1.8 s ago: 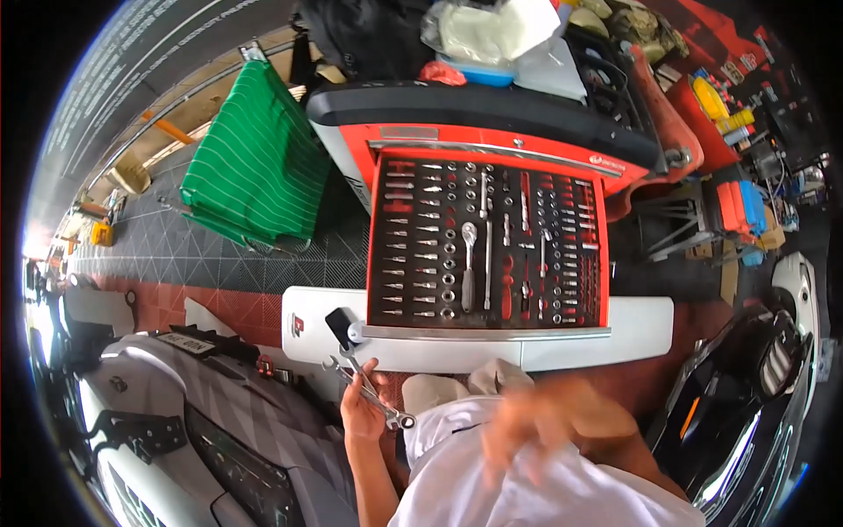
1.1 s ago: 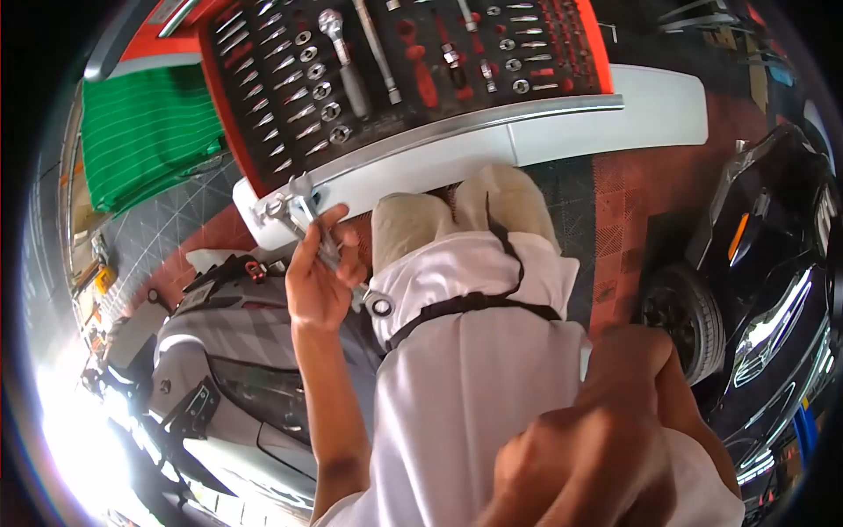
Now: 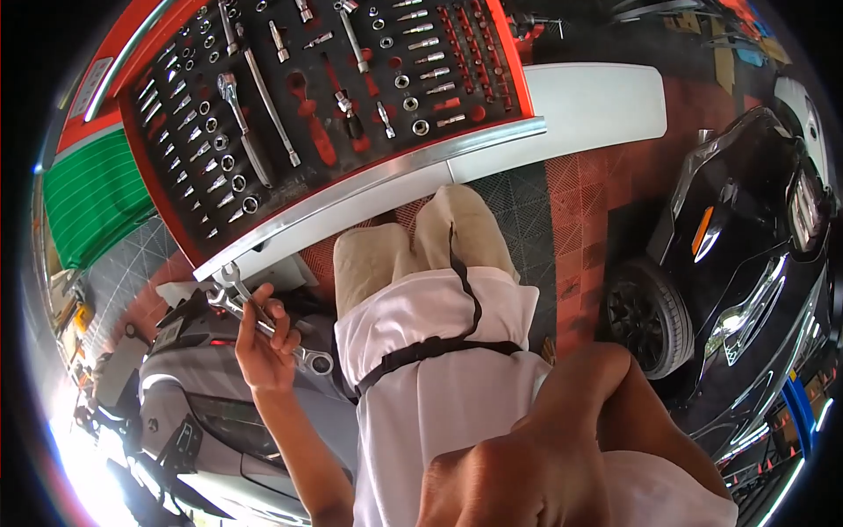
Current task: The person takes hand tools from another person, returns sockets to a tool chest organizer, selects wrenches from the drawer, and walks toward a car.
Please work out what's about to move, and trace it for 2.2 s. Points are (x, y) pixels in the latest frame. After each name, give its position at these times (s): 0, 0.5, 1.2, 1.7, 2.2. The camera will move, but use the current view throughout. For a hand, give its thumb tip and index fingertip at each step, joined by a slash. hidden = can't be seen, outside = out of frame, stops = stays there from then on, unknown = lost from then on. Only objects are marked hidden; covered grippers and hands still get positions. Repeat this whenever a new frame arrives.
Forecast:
silver wrenches: (263, 320) (274, 321) (284, 316) (293, 318) (320, 313)
left hand: (244, 310)/(268, 286) (252, 308)/(276, 287) (263, 302)/(287, 281) (273, 305)/(298, 283) (291, 291)/(348, 262)

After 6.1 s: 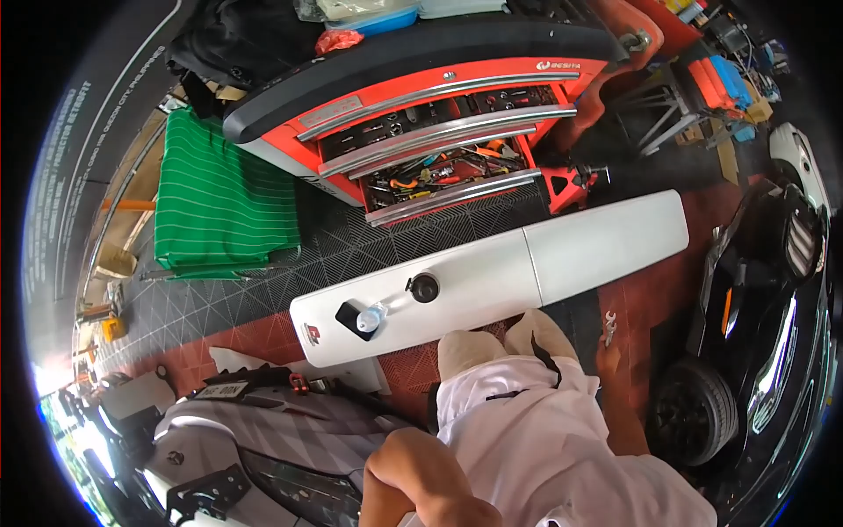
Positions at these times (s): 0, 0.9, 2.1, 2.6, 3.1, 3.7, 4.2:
silver wrenches: (609, 335) (592, 373) (530, 314) (580, 430) (615, 425) (646, 418) (711, 366)
left hand: outside (442, 414)/(431, 409) (376, 370)/(378, 368) unknown
right hand: (603, 335)/(604, 344) (585, 377)/(584, 388) (524, 321)/(535, 334) (571, 432)/(565, 444) unknown

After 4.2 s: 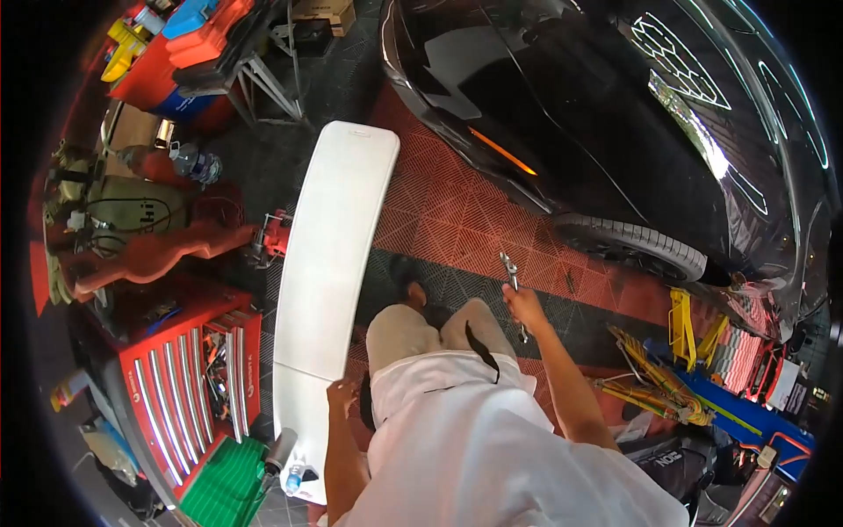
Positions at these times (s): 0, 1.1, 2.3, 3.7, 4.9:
silver wrenches: (514, 283) (392, 439) (245, 401) (244, 409) (223, 402)
left hand: (352, 382)/(352, 381) (413, 471)/(405, 470) (309, 454)/(314, 451) (296, 422)/(300, 422) (304, 432)/(309, 431)
right hand: (504, 286)/(507, 303) (402, 447)/(413, 433) (246, 405)/(254, 404) (242, 408)/(241, 404) (216, 399)/(219, 401)

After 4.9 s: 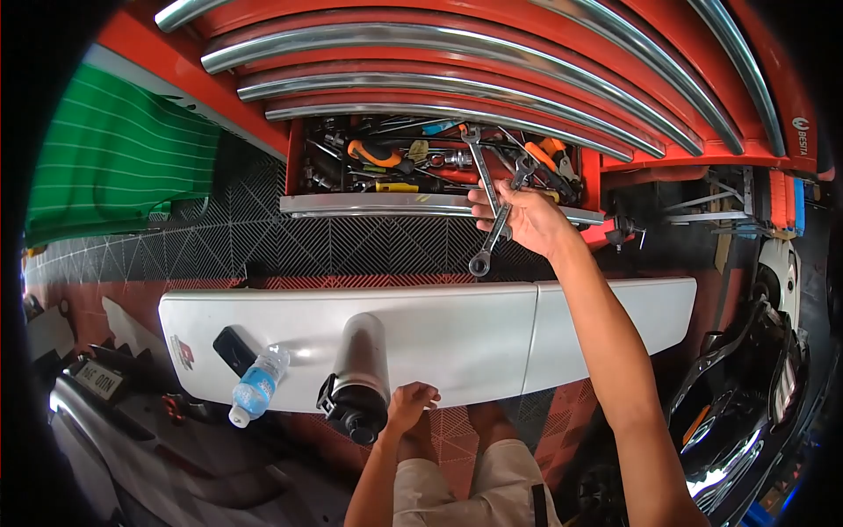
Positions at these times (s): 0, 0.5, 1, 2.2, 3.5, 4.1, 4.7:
silver wrenches: (498, 208) (515, 175) (500, 234) (563, 374) outside (638, 487) (635, 484)
left hand: (432, 390)/(435, 393) (436, 389)/(439, 391) (434, 381)/(437, 392) (459, 453)/(460, 450) (592, 451)/(580, 447) (699, 419)/(696, 415) (707, 406)/(704, 405)
right hand: (504, 182)/(485, 185) (503, 169)/(498, 176) (499, 242)/(505, 244) (557, 389)/(552, 388) outside (638, 486)/(635, 486) (635, 481)/(635, 480)

